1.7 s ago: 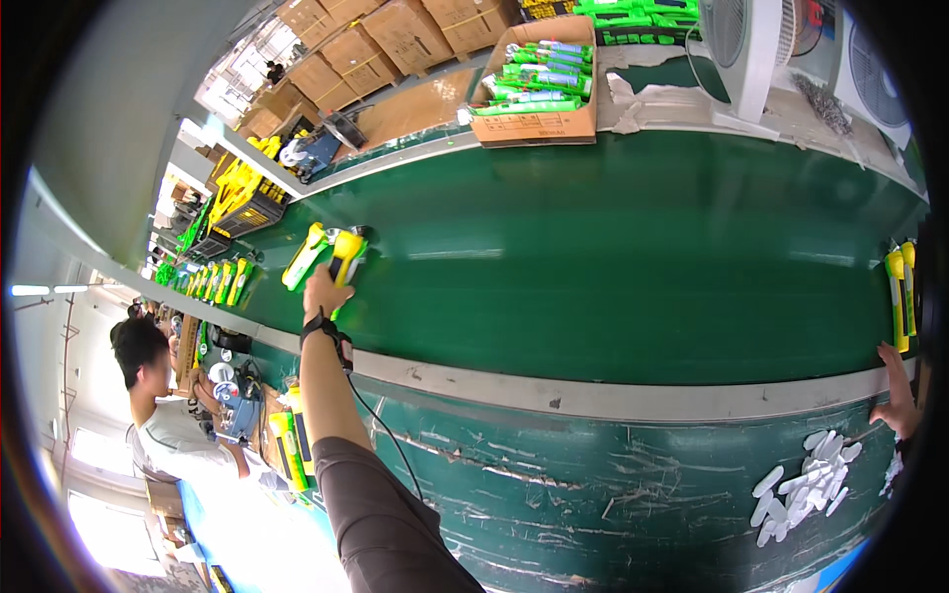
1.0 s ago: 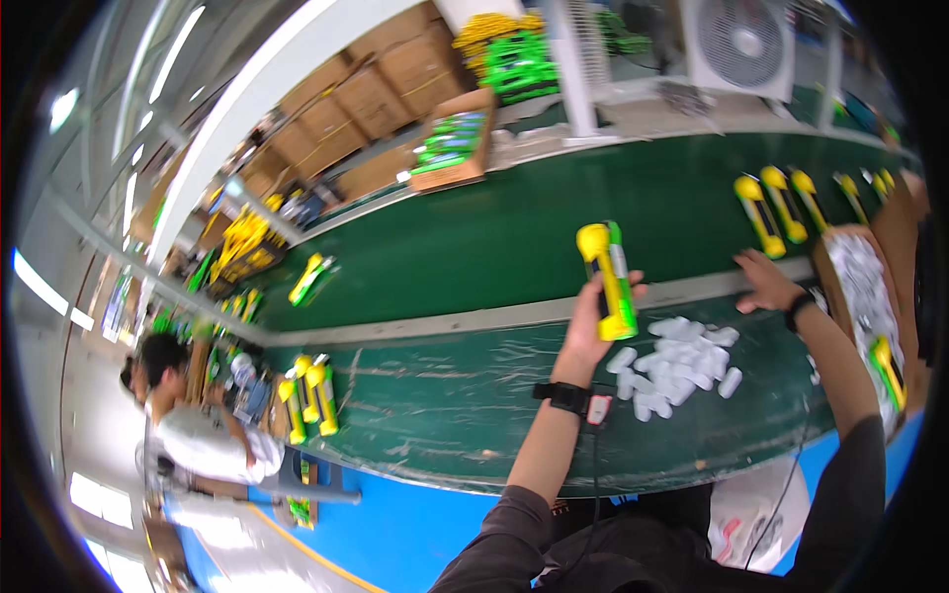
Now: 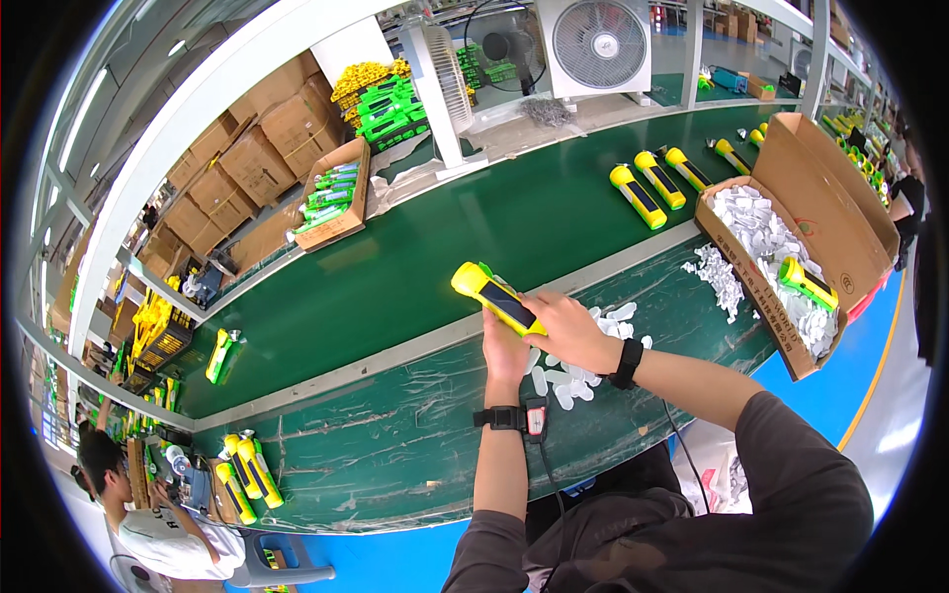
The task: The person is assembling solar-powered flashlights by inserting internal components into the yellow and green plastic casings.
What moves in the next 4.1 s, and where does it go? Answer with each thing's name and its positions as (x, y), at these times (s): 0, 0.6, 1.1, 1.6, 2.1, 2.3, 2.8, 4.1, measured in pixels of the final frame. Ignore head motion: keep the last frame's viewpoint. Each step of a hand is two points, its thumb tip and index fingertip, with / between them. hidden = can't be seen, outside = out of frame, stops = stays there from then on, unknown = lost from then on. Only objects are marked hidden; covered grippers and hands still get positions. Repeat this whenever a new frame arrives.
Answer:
left hand: (484, 307)/(502, 287) (493, 303)/(509, 287) (497, 302)/(508, 285) (491, 303)/(513, 291) (490, 304)/(510, 294) (492, 304)/(511, 295) (487, 304)/(512, 291) (516, 305)/(514, 297)
right hand: (529, 335)/(526, 302) (538, 307)/(526, 291) (543, 317)/(531, 303) (547, 322)/(535, 305) (540, 310)/(533, 292) (540, 307)/(535, 294) (543, 327)/(532, 316) (627, 299)/(619, 288)

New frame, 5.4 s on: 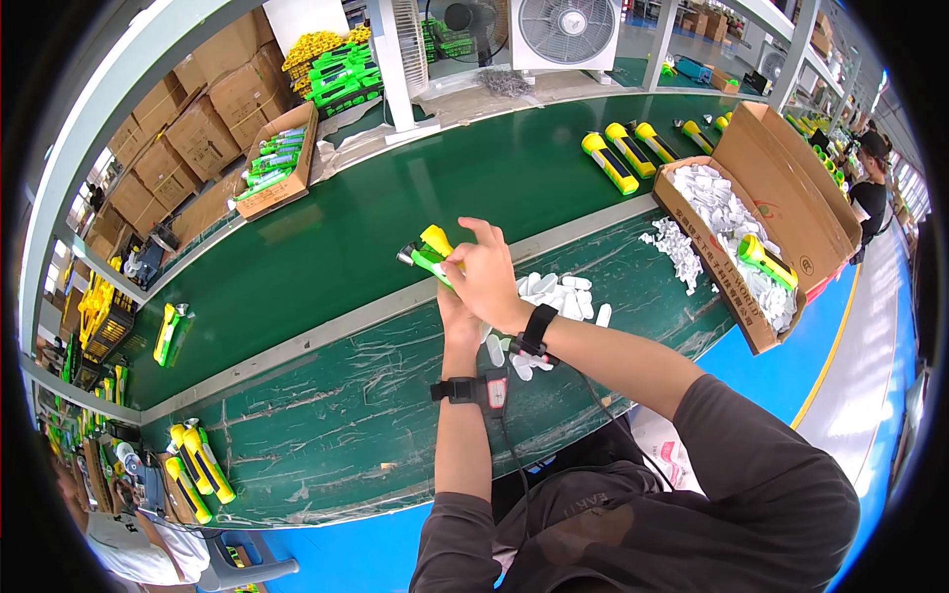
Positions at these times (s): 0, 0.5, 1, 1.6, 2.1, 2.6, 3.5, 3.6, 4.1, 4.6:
yellow and green solar flashlight: (448, 264) (449, 265) (442, 266) (458, 277) (462, 277) (465, 276) (489, 294) (488, 295) (490, 301) (507, 296)
white oval plastic cover: (442, 270) (443, 269) (433, 275) (433, 274) (442, 274) (442, 270) hidden hidden hidden (492, 284)
left hand: (486, 275)/(462, 251) (482, 268)/(463, 249) (465, 272)/(457, 260) (434, 270)/(458, 256) (453, 270)/(465, 258) (442, 270)/(467, 253) (477, 289)/(504, 281) (476, 291)/(503, 283) (503, 308)/(511, 291) (512, 303)/(523, 286)
right hand: (448, 267)/(452, 262) (450, 269)/(451, 264) (449, 277)/(450, 265) (486, 299)/(482, 273) (486, 302)/(487, 283) (491, 303)/(491, 281) (492, 237)/(484, 272) (492, 236)/(485, 271) (476, 260)/(473, 271) (506, 227)/(480, 261)

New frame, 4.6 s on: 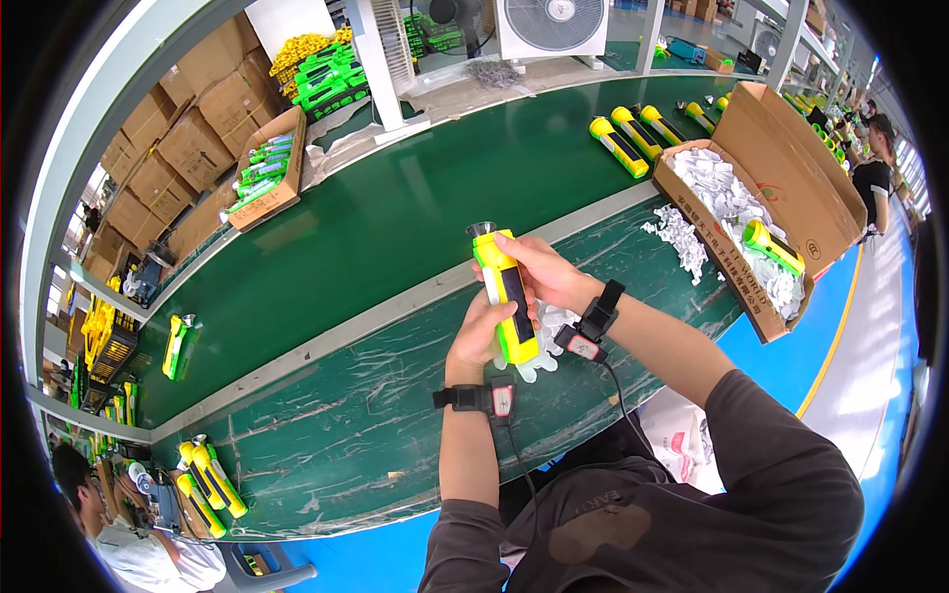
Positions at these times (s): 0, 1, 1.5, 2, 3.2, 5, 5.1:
yellow and green solar flashlight: (507, 296) (472, 288) (473, 293) (480, 271) (464, 289) (474, 273) (473, 272)
white oval plastic cover: (491, 285) (444, 283) hidden hidden hidden hidden hidden
left hand: (513, 304)/(524, 285) (464, 273)/(467, 264) (414, 281)/(444, 257) (451, 279)/(456, 255) (438, 279)/(452, 263) (507, 278)/(453, 245) (506, 279)/(452, 245)
right hand: (502, 226)/(478, 261) (507, 299)/(498, 311) (507, 321)/(509, 305) (488, 301)/(499, 281) (541, 266)/(553, 269) (480, 256)/(482, 252) (478, 257)/(481, 251)

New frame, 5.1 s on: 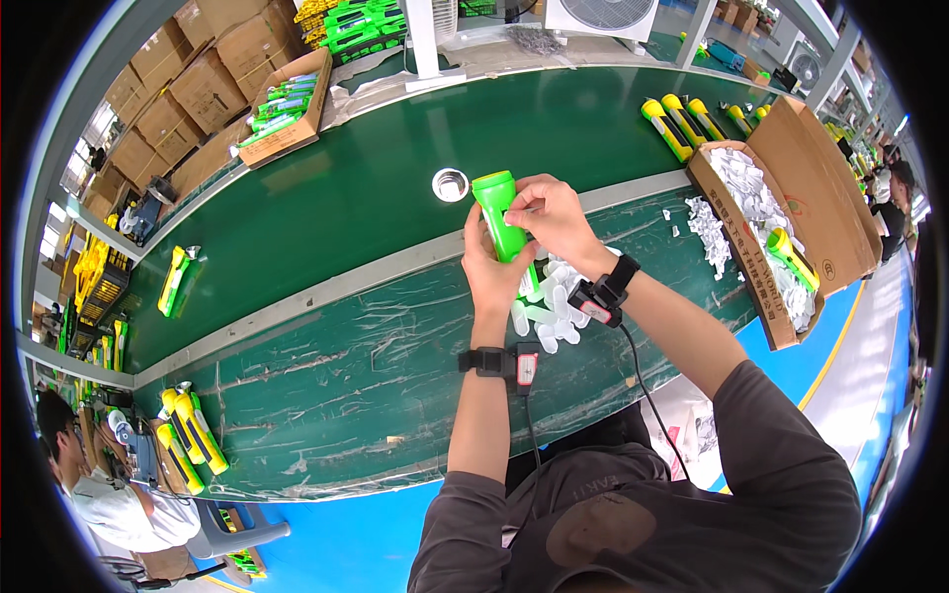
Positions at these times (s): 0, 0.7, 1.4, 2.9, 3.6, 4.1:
yellow and green solar flashlight: (506, 230) (509, 232) (521, 227) (605, 132) stops
yellow and green solar flashlight: (793, 259) (793, 259) (793, 259) (780, 251) (730, 210) (571, 217)
left hand: (536, 242)/(483, 199) (532, 241)/(496, 203) (507, 221)/(510, 206) (444, 225)/(475, 219) (460, 233)/(479, 220) (498, 229)/(523, 211)
right hand: (510, 216)/(513, 210) (502, 223)/(500, 189) (536, 235)/(516, 198) (783, 273)/(785, 242) (745, 205)/(704, 186) (555, 224)/(562, 215)

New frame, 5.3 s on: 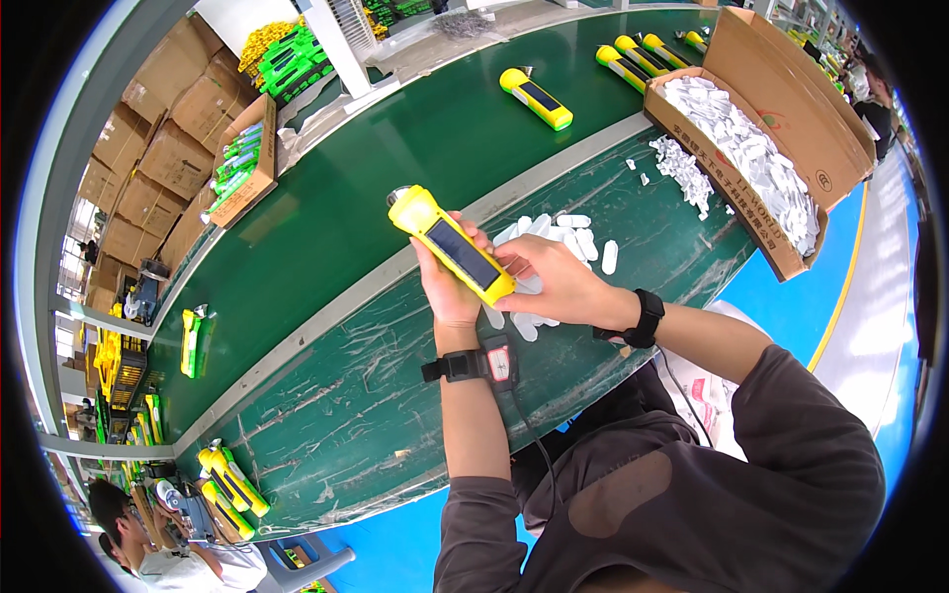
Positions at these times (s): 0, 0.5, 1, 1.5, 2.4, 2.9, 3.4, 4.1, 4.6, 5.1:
yellow and green solar flashlight: (452, 245) (461, 241) (462, 232) (456, 232) (456, 228) (445, 230) (446, 230) (435, 231) (436, 235) (426, 240)
white oval plastic cover: hidden hidden hidden hidden hidden hidden (542, 241) (435, 218) (436, 231) (427, 237)
left hand: (409, 235)/(456, 214) (422, 236)/(460, 219) (464, 228)/(469, 205) (445, 229)/(462, 207) (457, 232)/(460, 207) (440, 231)/(451, 210) (444, 229)/(452, 213) (471, 225)/(454, 209) (474, 224)/(457, 218) (451, 229)/(444, 212)
right hand: (505, 308)/(497, 263) (502, 291)/(501, 264) (504, 281)/(497, 265) (498, 273)/(495, 253) (506, 265)/(501, 238) (565, 246)/(558, 230) (548, 246)/(543, 239) (451, 216)/(458, 211) (451, 229)/(460, 224) (448, 227)/(448, 204)

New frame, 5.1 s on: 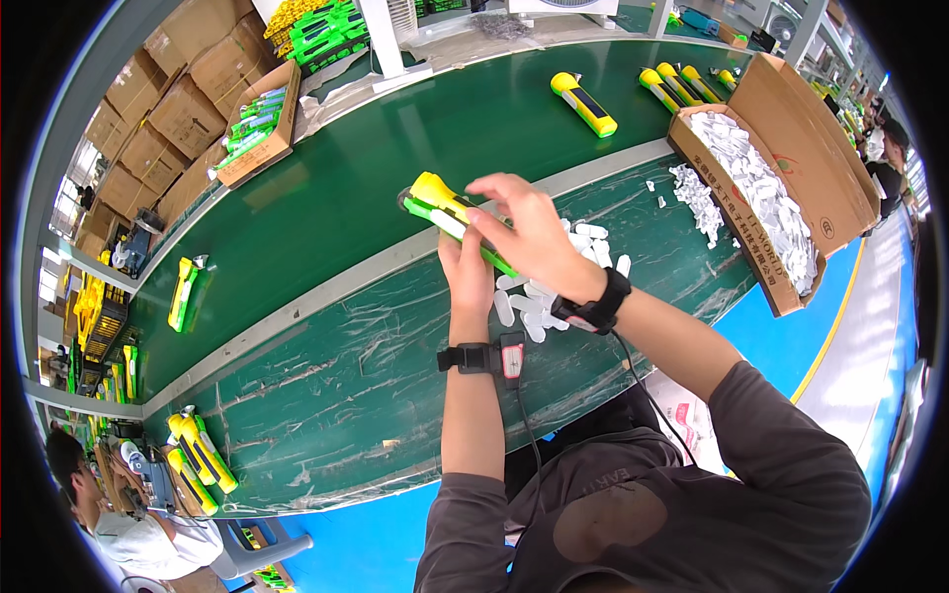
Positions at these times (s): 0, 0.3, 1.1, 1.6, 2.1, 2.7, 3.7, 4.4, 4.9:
yellow and green solar flashlight: (460, 222) (460, 226) (466, 226) (468, 231) (579, 278) (760, 267) (875, 288) hidden hidden
left hand: (472, 221)/(466, 203) (432, 221)/(459, 201) (440, 217)/(468, 197) (451, 218)/(472, 198) (487, 220)/(552, 201) (760, 231)/(751, 220) (661, 211)/(667, 191) (351, 313)/(331, 281) (403, 380)/(372, 350)
right hand: (475, 216)/(477, 194) (491, 246)/(488, 224) (493, 243)/(493, 233) (505, 259)/(496, 233) (606, 357)/(616, 324) (758, 344)/(768, 289) (863, 302)/(877, 298) (811, 148)/(804, 144) (855, 252)/(855, 252)

